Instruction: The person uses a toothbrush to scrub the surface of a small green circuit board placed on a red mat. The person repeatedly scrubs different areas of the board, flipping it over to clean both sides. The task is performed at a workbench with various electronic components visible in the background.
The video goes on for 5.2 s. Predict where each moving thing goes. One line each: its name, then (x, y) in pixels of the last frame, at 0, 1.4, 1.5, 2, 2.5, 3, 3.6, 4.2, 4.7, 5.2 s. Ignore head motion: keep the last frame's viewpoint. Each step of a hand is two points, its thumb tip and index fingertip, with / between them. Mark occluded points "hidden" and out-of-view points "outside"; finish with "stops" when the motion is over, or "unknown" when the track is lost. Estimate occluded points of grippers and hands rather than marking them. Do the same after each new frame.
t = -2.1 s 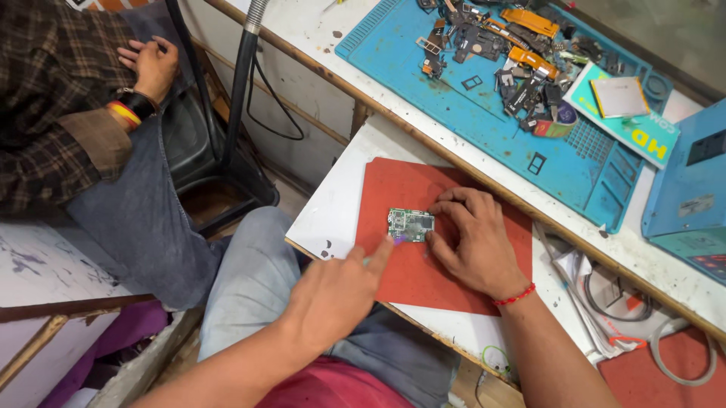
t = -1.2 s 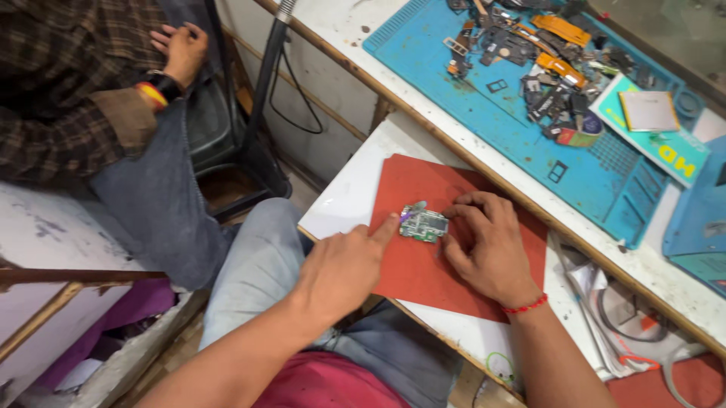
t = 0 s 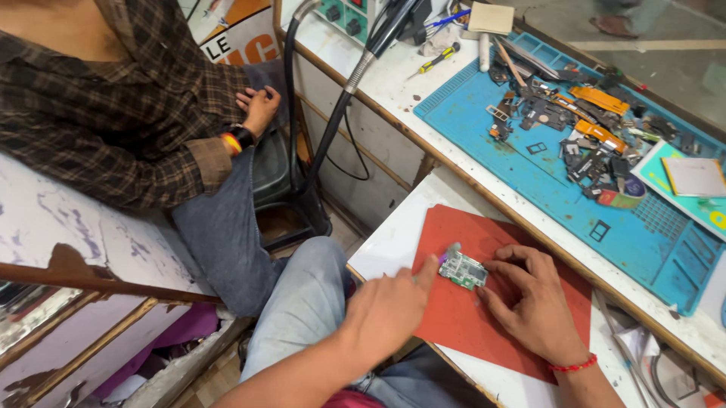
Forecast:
purple toothbrush: (440, 261) (436, 276) (447, 293) (438, 283) (436, 276) (439, 268) (435, 283) (435, 294) (452, 315) (446, 303)
left hand: (412, 298)/(427, 261) (411, 305)/(428, 280) (416, 307)/(435, 283) (402, 311)/(418, 284) (401, 302)/(418, 273) (410, 296)/(423, 270) (411, 303)/(421, 280) (400, 333)/(417, 297) (429, 346)/(434, 310) (408, 346)/(424, 312)
right hand: (485, 298)/(491, 270) (483, 293)/(487, 270) (482, 293)/(487, 269) (481, 295)/(486, 266) (600, 272)/(558, 227) (571, 269)/(529, 237) (520, 276)/(515, 248) (481, 296)/(488, 267) stops

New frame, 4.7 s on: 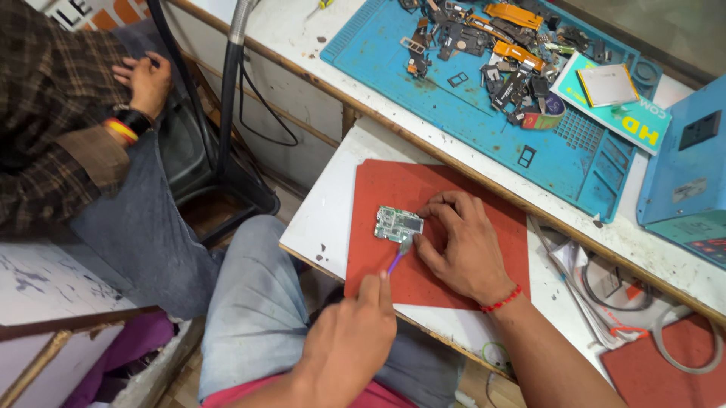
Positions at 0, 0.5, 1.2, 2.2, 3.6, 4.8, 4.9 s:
purple toothbrush: (394, 264) (387, 253) (396, 242) (371, 244) (385, 245) (376, 227) (398, 248)
small green circuit board: (399, 226) (400, 218) (408, 209) (403, 234) (397, 221) (399, 217) (394, 220)
left hand: (376, 300)/(375, 264) (356, 306)/(367, 268) (364, 291)/(377, 256) (342, 277)/(356, 240) (352, 283)/(362, 244) (353, 279)/(363, 235) (367, 283)/(378, 243)
right hand: (420, 236)/(423, 213) (421, 239)/(423, 210) (418, 238)/(421, 199) (415, 254)/(416, 219) (418, 245)/(420, 210) (424, 237)/(425, 212) (423, 237)/(424, 211)

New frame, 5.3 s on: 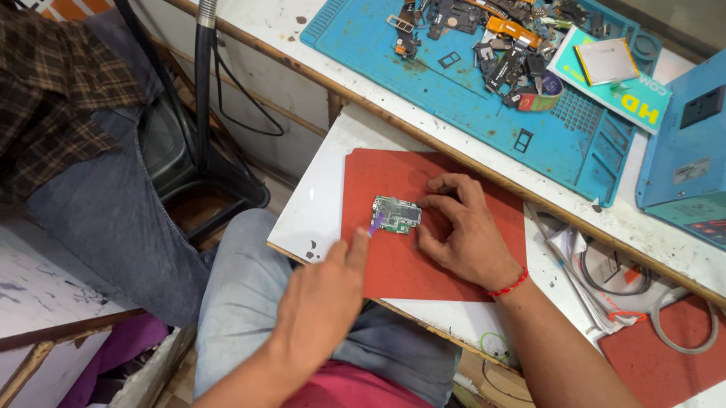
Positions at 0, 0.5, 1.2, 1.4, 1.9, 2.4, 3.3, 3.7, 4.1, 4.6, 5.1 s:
purple toothbrush: (373, 228) (362, 213) (378, 243) (370, 236) (364, 228) (364, 226) (483, 213) (429, 194) (398, 196) (399, 198) (398, 202)
small green circuit board: (396, 215) (396, 212) (391, 216) (391, 215) (392, 215) (392, 215) (390, 213) (373, 202) (370, 198) (371, 204) (368, 206)
left hand: (350, 276)/(357, 233) (336, 261)/(347, 220) (349, 269)/(354, 248) (356, 262)/(357, 256) (352, 258)/(349, 249) (354, 255)/(355, 249) (400, 244)/(401, 221) (379, 225)/(353, 194) (370, 222)/(355, 175) (368, 227)/(355, 182) (368, 226)/(355, 184)
right hand: (420, 232)/(421, 207) (420, 230)/(420, 203) (416, 230)/(416, 203) (416, 230)/(416, 204) (416, 229)/(415, 203) (417, 229)/(414, 203) (469, 227)/(457, 207) (440, 214)/(436, 188) (427, 245)/(400, 206) (424, 244)/(397, 203) (426, 234)/(402, 196)

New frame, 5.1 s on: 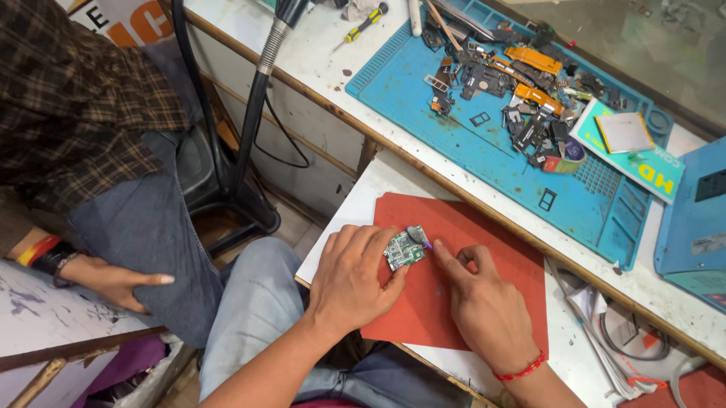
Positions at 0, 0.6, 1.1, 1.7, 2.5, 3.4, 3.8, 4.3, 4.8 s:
purple toothbrush: (429, 245) (476, 282) (441, 238) (433, 235) (427, 238) (434, 240) (416, 256) (415, 252) (430, 250)
right hand: (455, 278)/(433, 239) (486, 290)/(484, 277) (466, 270)/(450, 237) (457, 274)/(435, 238) (456, 287)/(430, 250) (458, 286)/(433, 247) (452, 284)/(427, 244) (446, 292)/(421, 245) (450, 301)/(434, 255)

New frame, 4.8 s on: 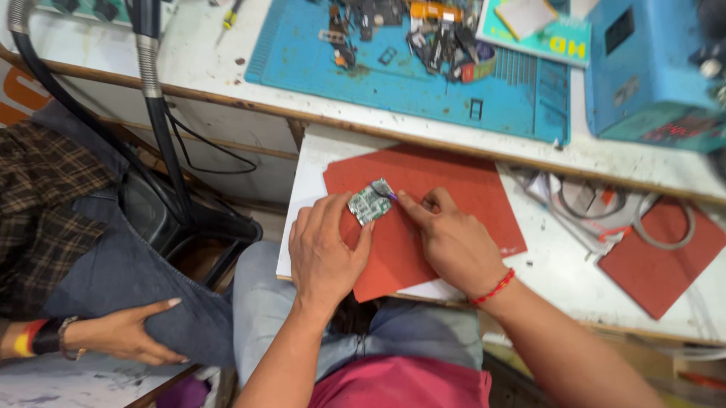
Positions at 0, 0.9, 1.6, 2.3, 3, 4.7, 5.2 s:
purple toothbrush: (392, 196) (398, 197) (382, 212) (397, 206) (375, 207) hidden (403, 228)
right hand: (426, 235)/(397, 200) (431, 227)/(406, 195) (427, 226)/(393, 198) (438, 226)/(405, 199) (420, 221)/(387, 199) unknown

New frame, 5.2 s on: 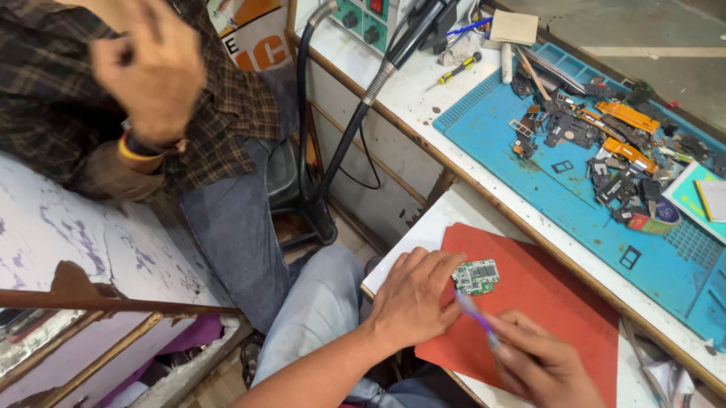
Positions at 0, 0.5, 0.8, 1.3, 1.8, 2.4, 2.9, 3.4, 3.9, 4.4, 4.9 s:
purple toothbrush: (484, 323) (500, 274) (500, 272) (495, 269) (509, 268) (491, 274) (493, 279) (460, 288) (473, 294) (456, 292) (467, 281)
left hand: (466, 304)/(463, 258) (464, 298)/(456, 244) (461, 295)/(456, 244) (462, 297)/(454, 242) (460, 296)/(453, 246) (463, 295)/(452, 260) (460, 296)/(455, 259) (460, 296)/(455, 256) stops
right hand: (513, 356)/(488, 317) (519, 323)/(497, 282) (519, 320)/(499, 281) (517, 320)/(497, 279) (531, 308)/(508, 270) (513, 326)/(489, 283) (520, 324)/(499, 286) (504, 329)/(478, 287) (516, 332)/(488, 288) (488, 329)/(465, 285) (506, 321)/(484, 276)

